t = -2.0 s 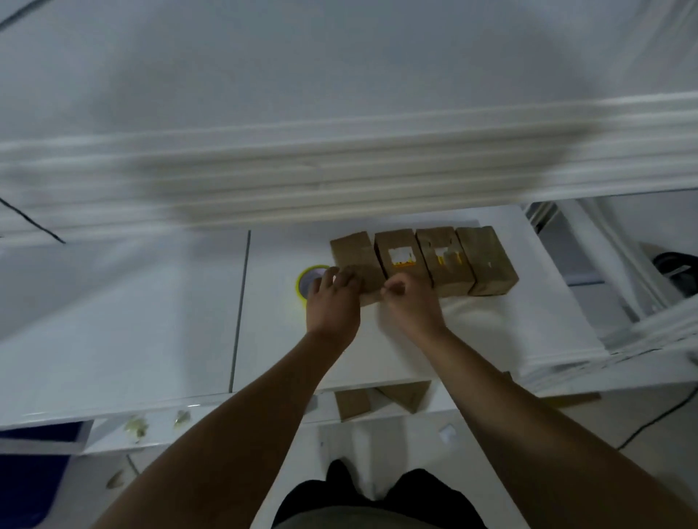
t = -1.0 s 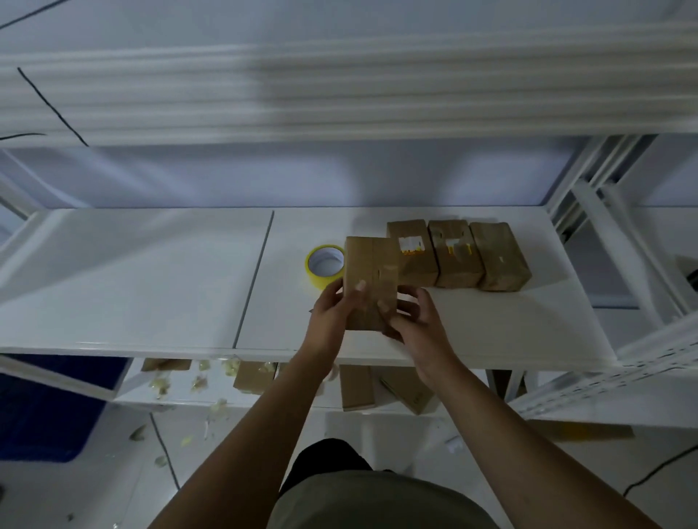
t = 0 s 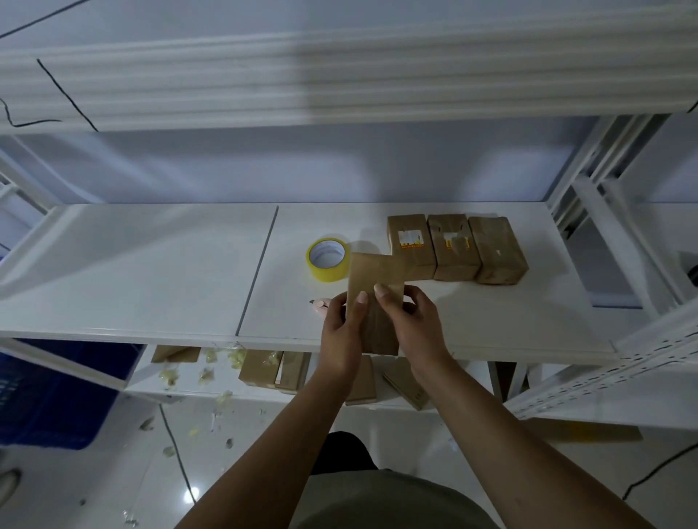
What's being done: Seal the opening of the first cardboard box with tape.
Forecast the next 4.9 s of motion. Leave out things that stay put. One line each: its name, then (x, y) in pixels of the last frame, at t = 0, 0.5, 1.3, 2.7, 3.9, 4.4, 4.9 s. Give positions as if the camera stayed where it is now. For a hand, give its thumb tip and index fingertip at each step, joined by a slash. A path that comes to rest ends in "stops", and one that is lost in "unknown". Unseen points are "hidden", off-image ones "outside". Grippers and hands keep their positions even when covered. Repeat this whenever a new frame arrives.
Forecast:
yellow tape roll: (328, 259) (328, 259) (328, 258) (370, 275) (430, 291) (427, 294) (424, 301)
left hand: (361, 296)/(364, 293) (346, 283)/(363, 286) (330, 281)/(327, 263) (339, 280)/(339, 254) (336, 288)/(341, 284) (337, 286)/(341, 284) (340, 283)/(328, 270)
right hand: (377, 286)/(383, 286) (370, 290)/(376, 279) (372, 292)/(392, 283) (386, 257)/(378, 253) (391, 269)/(434, 272) (388, 272)/(427, 274) (387, 276)/(418, 288)

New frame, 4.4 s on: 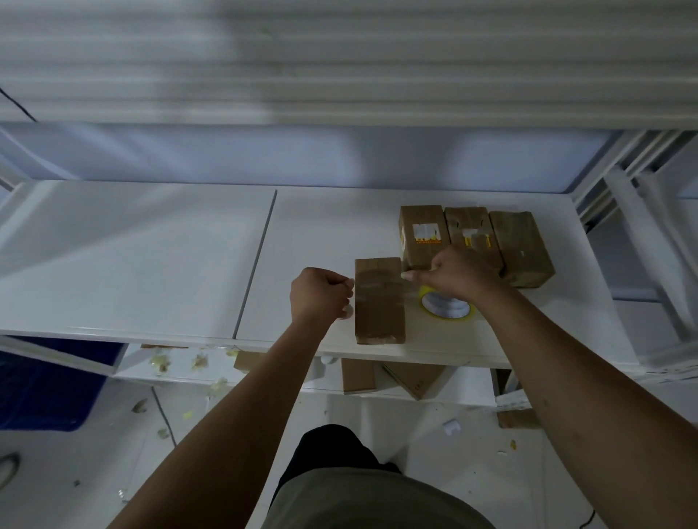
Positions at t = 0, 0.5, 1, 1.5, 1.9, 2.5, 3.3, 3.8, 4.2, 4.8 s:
brown cardboard box with shipping label: (380, 300) (380, 300) (384, 295) (379, 273) (385, 276) (393, 293) (393, 293) (395, 293) (395, 295) (365, 293)
yellow tape roll: (446, 301) (441, 307) (439, 309) (445, 300) (519, 319) (492, 304) (488, 297) stops
small pink box cutter: (347, 312) (347, 312) (347, 312) (347, 312) (347, 312) (335, 311) (416, 306) (428, 290) (425, 321) (418, 319)
left hand: (345, 288)/(349, 285) (349, 284)/(335, 268) (383, 300)/(367, 277) (410, 322)/(396, 278) (409, 325)/(398, 277) (332, 322)/(336, 300) (392, 307)/(412, 286) (400, 307)/(382, 269) (395, 305)/(381, 269) (389, 316)/(351, 274)
right hand: (403, 274)/(448, 280) (401, 278)/(435, 292) (399, 278)/(431, 293) (452, 318)/(447, 290) (471, 308)/(498, 294) (471, 287)/(485, 279) (418, 319)/(425, 328) (427, 288)/(430, 308) (424, 320)/(442, 344) (417, 312)/(442, 330)

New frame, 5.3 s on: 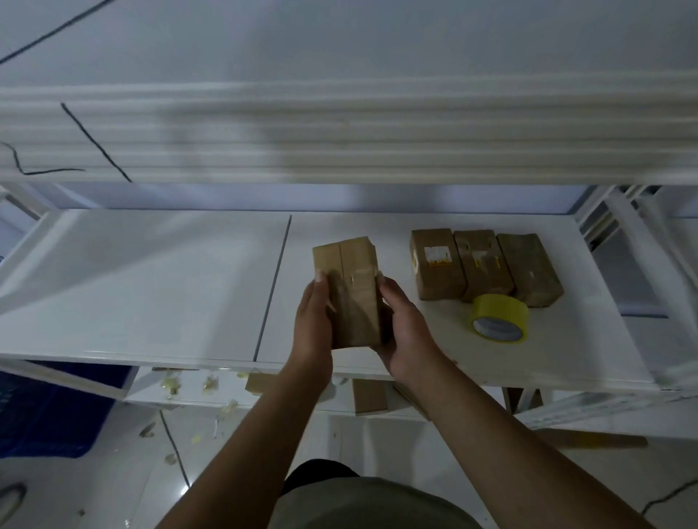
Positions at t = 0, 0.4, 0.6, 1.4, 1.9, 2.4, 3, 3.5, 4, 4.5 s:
brown cardboard box with shipping label: (349, 292) (345, 305) (355, 315) (365, 333) (367, 321) (371, 297) (368, 315) (368, 315) (368, 315) (376, 315)
yellow tape roll: (499, 317) (499, 317) (499, 317) (499, 317) (499, 317) (495, 319) (492, 297) (440, 292) (432, 306) (421, 304)
left hand: (321, 278)/(326, 274) (319, 290)/(342, 293) (327, 303)/(347, 304) (343, 320)/(349, 308) (351, 307)/(343, 311) (382, 318)/(379, 299) (463, 312)/(464, 316) (353, 299)/(355, 301) (333, 301)/(335, 305) (343, 303)/(349, 312)
right hand: (383, 276)/(362, 277) (382, 285)/(359, 292) (387, 297)/(363, 304) (366, 319)/(372, 321) (459, 303)/(470, 304) (488, 304)/(502, 313) (483, 291)/(507, 295) (430, 278)/(457, 293) (407, 297)/(434, 297) (401, 299)/(418, 292)

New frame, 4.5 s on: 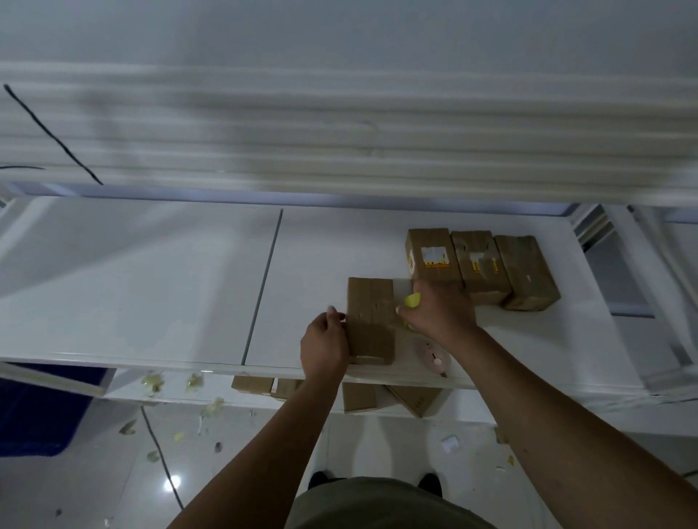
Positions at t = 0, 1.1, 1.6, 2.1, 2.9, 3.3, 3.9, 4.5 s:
brown cardboard box with shipping label: (371, 320) (346, 300) (328, 295) (326, 301) (328, 294) (342, 305) (321, 312) (292, 310)
yellow tape roll: (417, 308) (399, 315) (379, 302) (396, 304) (395, 299) (433, 328) (393, 319) (385, 307)
left hand: (337, 307)/(343, 315) (345, 285)/(358, 297) (332, 286)/(324, 279) (310, 291)/(335, 283) (326, 275)/(332, 278) (321, 287)/(347, 281) (314, 282)/(323, 295) (276, 281)/(287, 298)
right hand: (397, 303)/(414, 295) (366, 290)/(403, 303) (383, 282)/(382, 274) (373, 275)/(401, 296) (395, 265)/(405, 290) (382, 285)/(432, 301) (390, 284)/(391, 303) (364, 292)/(390, 285)

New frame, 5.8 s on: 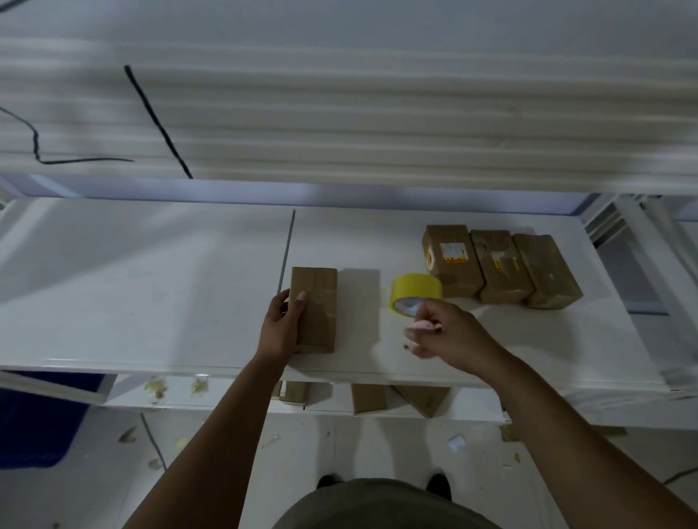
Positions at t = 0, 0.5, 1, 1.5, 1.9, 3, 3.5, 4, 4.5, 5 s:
brown cardboard box with shipping label: (313, 309) (312, 307) (312, 308) (299, 312) (296, 308) (324, 356) (361, 395) (403, 446) (375, 431) (190, 385)
yellow tape roll: (416, 293) (416, 293) (416, 293) (383, 293) (389, 288) stops
small pink box cutter: (422, 330) (350, 301) (383, 333) hidden hidden hidden hidden hidden hidden (400, 340)
left hand: (300, 293)/(295, 290) (301, 293)/(297, 289) (298, 293)/(295, 289) (284, 295)/(274, 292) (272, 296)/(278, 288) (306, 328)/(306, 326) (333, 362)/(324, 345) (373, 397)/(357, 368) (372, 400)/(368, 372) (134, 376)/(176, 353)
right hand: (403, 327)/(417, 328) (349, 300)/(361, 305) (380, 334)/(393, 337) (376, 315)/(383, 289) (336, 286)/(342, 296) (370, 322)/(369, 331) (399, 338)/(382, 329) (392, 399)/(420, 357) (397, 410)/(400, 366) (210, 442)/(241, 353)

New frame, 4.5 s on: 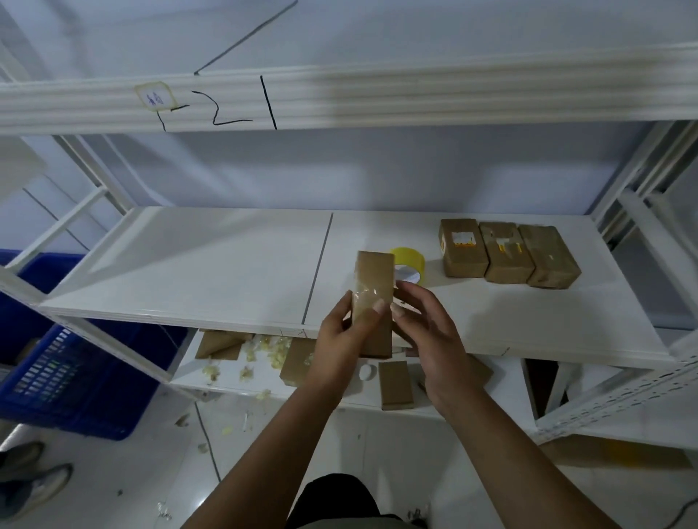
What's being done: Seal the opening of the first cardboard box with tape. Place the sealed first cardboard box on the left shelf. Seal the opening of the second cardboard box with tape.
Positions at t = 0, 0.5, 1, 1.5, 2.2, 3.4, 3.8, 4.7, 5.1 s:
brown cardboard box with shipping label: (373, 304) (260, 272) (178, 256) (159, 247) (99, 227) (110, 218) (84, 212) hidden hidden
left hand: (375, 298)/(376, 292) (225, 279)/(248, 274) (175, 279)/(182, 264) (151, 266)/(159, 260) (96, 245)/(105, 243) (98, 234)/(109, 230) (115, 246)/(118, 239) (345, 304)/(357, 305) (436, 257)/(443, 253)
right hand: (393, 307)/(398, 283) (269, 315)/(290, 270) (198, 288)/(219, 255) (176, 266)/(189, 246) (111, 249)/(130, 236) (115, 233)/(146, 229) (132, 246)/(132, 245) (374, 317)/(367, 316) (446, 297)/(441, 294)

